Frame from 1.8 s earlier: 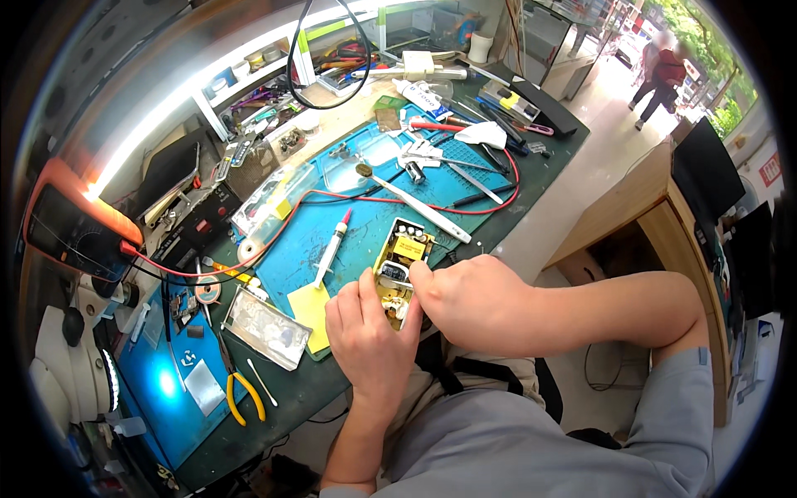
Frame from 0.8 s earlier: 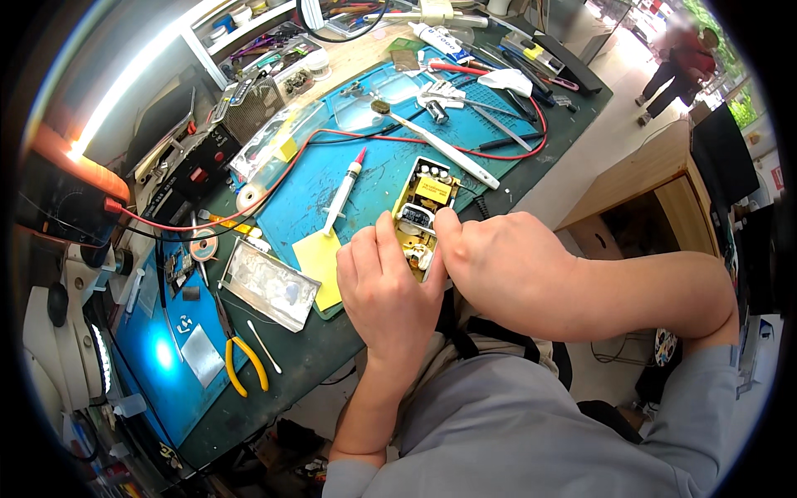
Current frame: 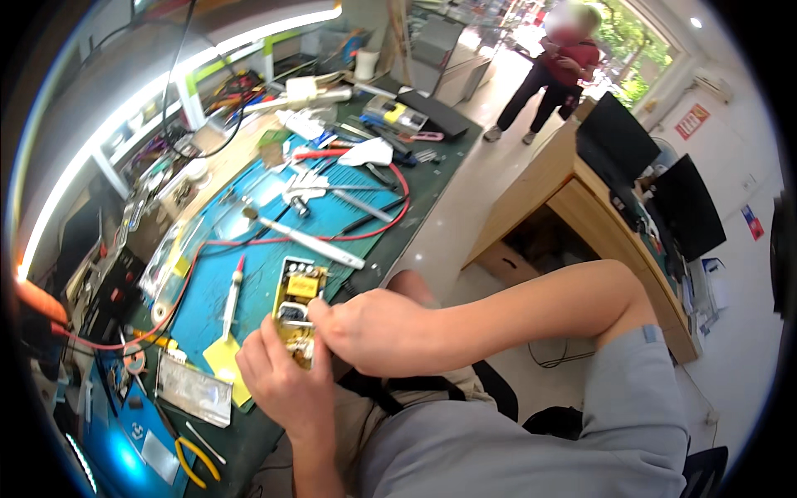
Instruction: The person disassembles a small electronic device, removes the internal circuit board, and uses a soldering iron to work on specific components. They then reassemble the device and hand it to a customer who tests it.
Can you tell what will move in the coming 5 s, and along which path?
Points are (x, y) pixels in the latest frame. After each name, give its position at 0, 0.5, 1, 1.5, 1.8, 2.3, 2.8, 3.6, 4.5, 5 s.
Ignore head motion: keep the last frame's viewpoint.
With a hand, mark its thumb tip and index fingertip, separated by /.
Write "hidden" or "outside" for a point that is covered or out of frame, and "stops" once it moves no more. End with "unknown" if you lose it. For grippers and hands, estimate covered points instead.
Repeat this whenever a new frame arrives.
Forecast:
right hand: (349, 348)/(330, 313) (349, 340)/(336, 319) (343, 341)/(332, 319) (358, 344)/(350, 335) (363, 340)/(359, 334) (359, 346)/(352, 338) (355, 348)/(350, 338) (357, 339)/(355, 331) (347, 350)/(342, 348) (334, 351)/(333, 344)

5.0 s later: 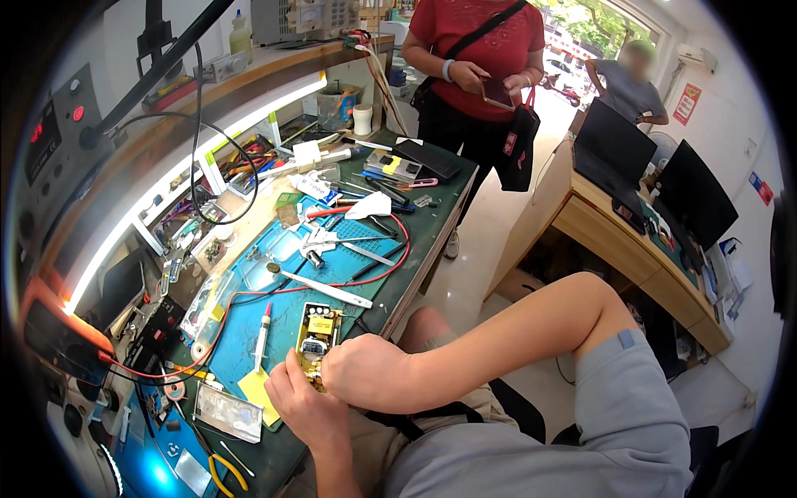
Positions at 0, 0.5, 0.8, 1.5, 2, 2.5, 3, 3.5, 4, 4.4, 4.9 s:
smartphone in a yellowish case: (497, 93) (497, 93) (497, 93) (476, 103) (508, 132) (485, 188) (476, 311) (473, 365) (455, 365) (427, 360) (428, 338)
metal tweezers: hidden hidden (317, 350) (503, 118) (505, 217) (502, 290) (476, 244) (417, 309) (447, 261) (459, 307) (450, 318)
left hand: (322, 369)/(292, 353) (328, 365)/(291, 356) (329, 365)/(287, 353) (327, 365)/(257, 359) (317, 369)/(248, 366) (302, 372)/(245, 368) (304, 404)/(286, 372) (365, 377)/(451, 367) (385, 387)/(444, 365) (349, 385)/(422, 360) (361, 365)/(420, 344)
right hand: (351, 379)/(350, 373) (349, 375)/(348, 369) (356, 363)/(348, 351) (482, 116)/(481, 126) (511, 168)/(493, 166) (486, 223)/(463, 243) (463, 261)/(444, 274) (418, 333)/(413, 345) (433, 260)/(413, 293) (451, 296)/(434, 318) (438, 313)/(427, 332)

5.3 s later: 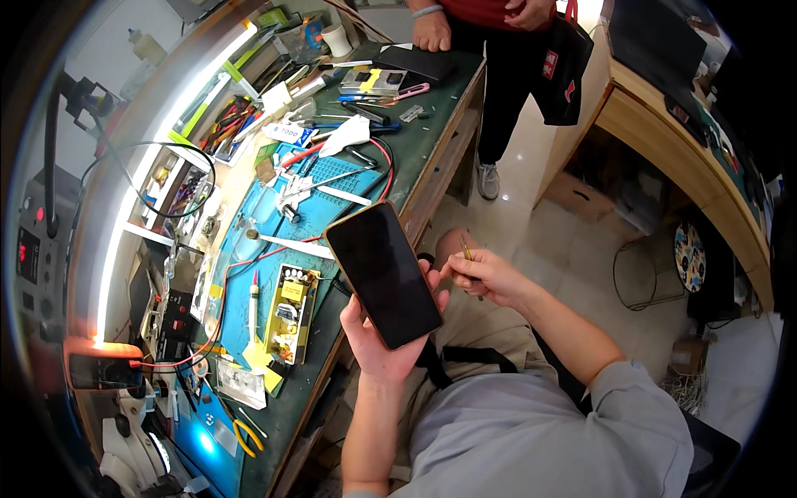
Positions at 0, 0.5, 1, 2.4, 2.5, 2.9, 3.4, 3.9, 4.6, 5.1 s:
smartphone in a yellowish case: (384, 275) (360, 202) (362, 174) (351, 154) (351, 148) stops
metal tweezers: (471, 264) (465, 270) (456, 303) (454, 304) (454, 303) (457, 300) (452, 299) (453, 287) stops
left hand: (346, 293)/(404, 257) (379, 219)/(343, 175) (399, 200)/(341, 139) (319, 163)/(362, 134) (319, 155)/(363, 128) stops
right hand: (452, 254)/(442, 276) (448, 263)/(440, 277) (444, 306)/(439, 318) (441, 308)/(438, 319) (443, 307)/(439, 318) (445, 305)/(441, 317) (442, 303)/(438, 317) (442, 290)/(439, 304) stops

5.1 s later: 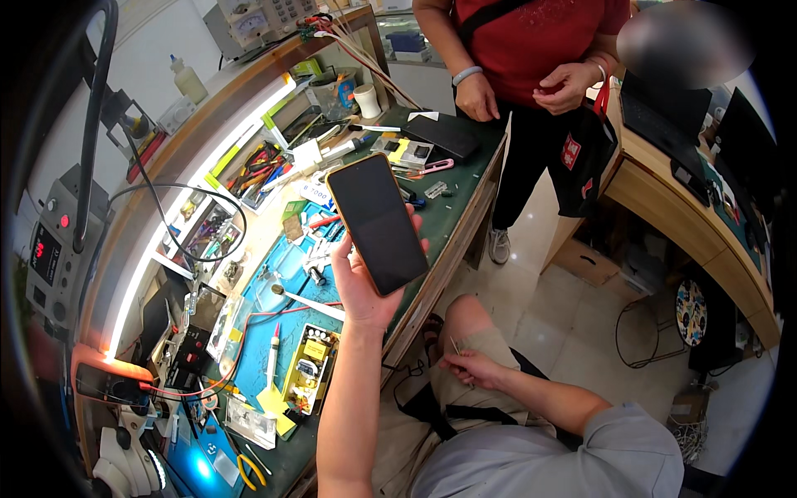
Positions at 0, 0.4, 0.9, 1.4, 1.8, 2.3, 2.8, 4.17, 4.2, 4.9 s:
smartphone in a yellowish case: (376, 224) (377, 224) (377, 224) (374, 228) (372, 223) (373, 223) (385, 231) (382, 225) (381, 227) (534, 14)

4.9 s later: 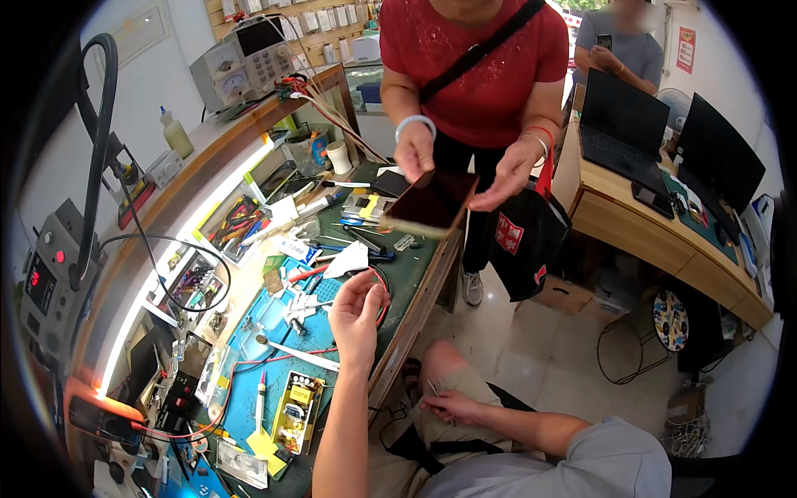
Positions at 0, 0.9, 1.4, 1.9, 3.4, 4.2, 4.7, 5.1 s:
smartphone in a yellowish case: (431, 202) (431, 202) (431, 202) (431, 202) (431, 202) (420, 219) (339, 286) (372, 302)
metal tweezers: (436, 391) (435, 391) (435, 391) (436, 390) (436, 390) (439, 389) (437, 392) (468, 343)
left hand: (378, 287)/(369, 270) (357, 280)/(372, 272) (358, 281)/(372, 272) (358, 280)/(372, 272) (378, 287)/(373, 269) (425, 257)/(365, 221) (280, 274)/(316, 238) (323, 266)/(377, 247)
right hand: (425, 397)/(419, 408) (426, 397)/(420, 407) (425, 397)/(420, 408) (425, 397)/(420, 408) (426, 398)/(420, 408) (427, 396)/(420, 406) (428, 397)/(421, 408) (446, 335)/(436, 326)

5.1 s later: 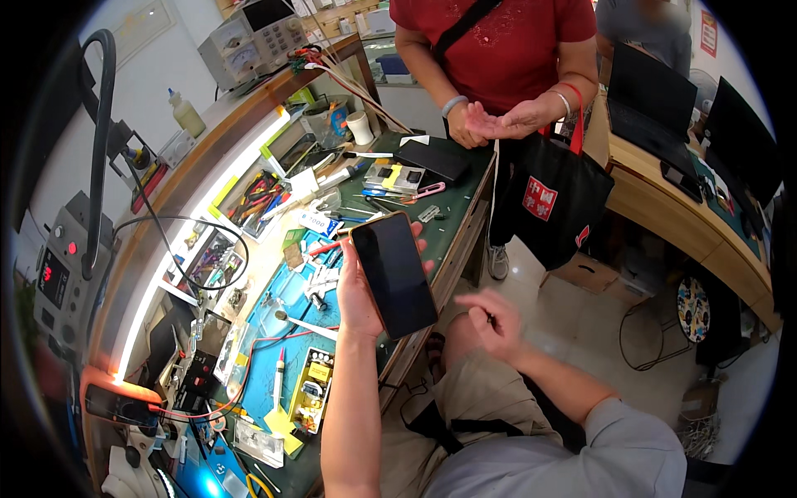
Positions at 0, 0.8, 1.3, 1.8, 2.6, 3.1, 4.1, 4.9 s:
smartphone in a yellowish case: (394, 275) (394, 283) (393, 283) (393, 282) (398, 286) (392, 275) (434, 208) (296, 180)
metal tweezers: (492, 320) (465, 332) (467, 332) (472, 344) (474, 309) (473, 335) (487, 366) (459, 355)
right hand: (470, 311)/(460, 302) (433, 309)/(432, 286) (436, 311)/(431, 290) (441, 323)/(435, 305) (446, 290)/(442, 263) (457, 331)/(451, 324) (477, 366)/(473, 367) (465, 363)/(449, 351)

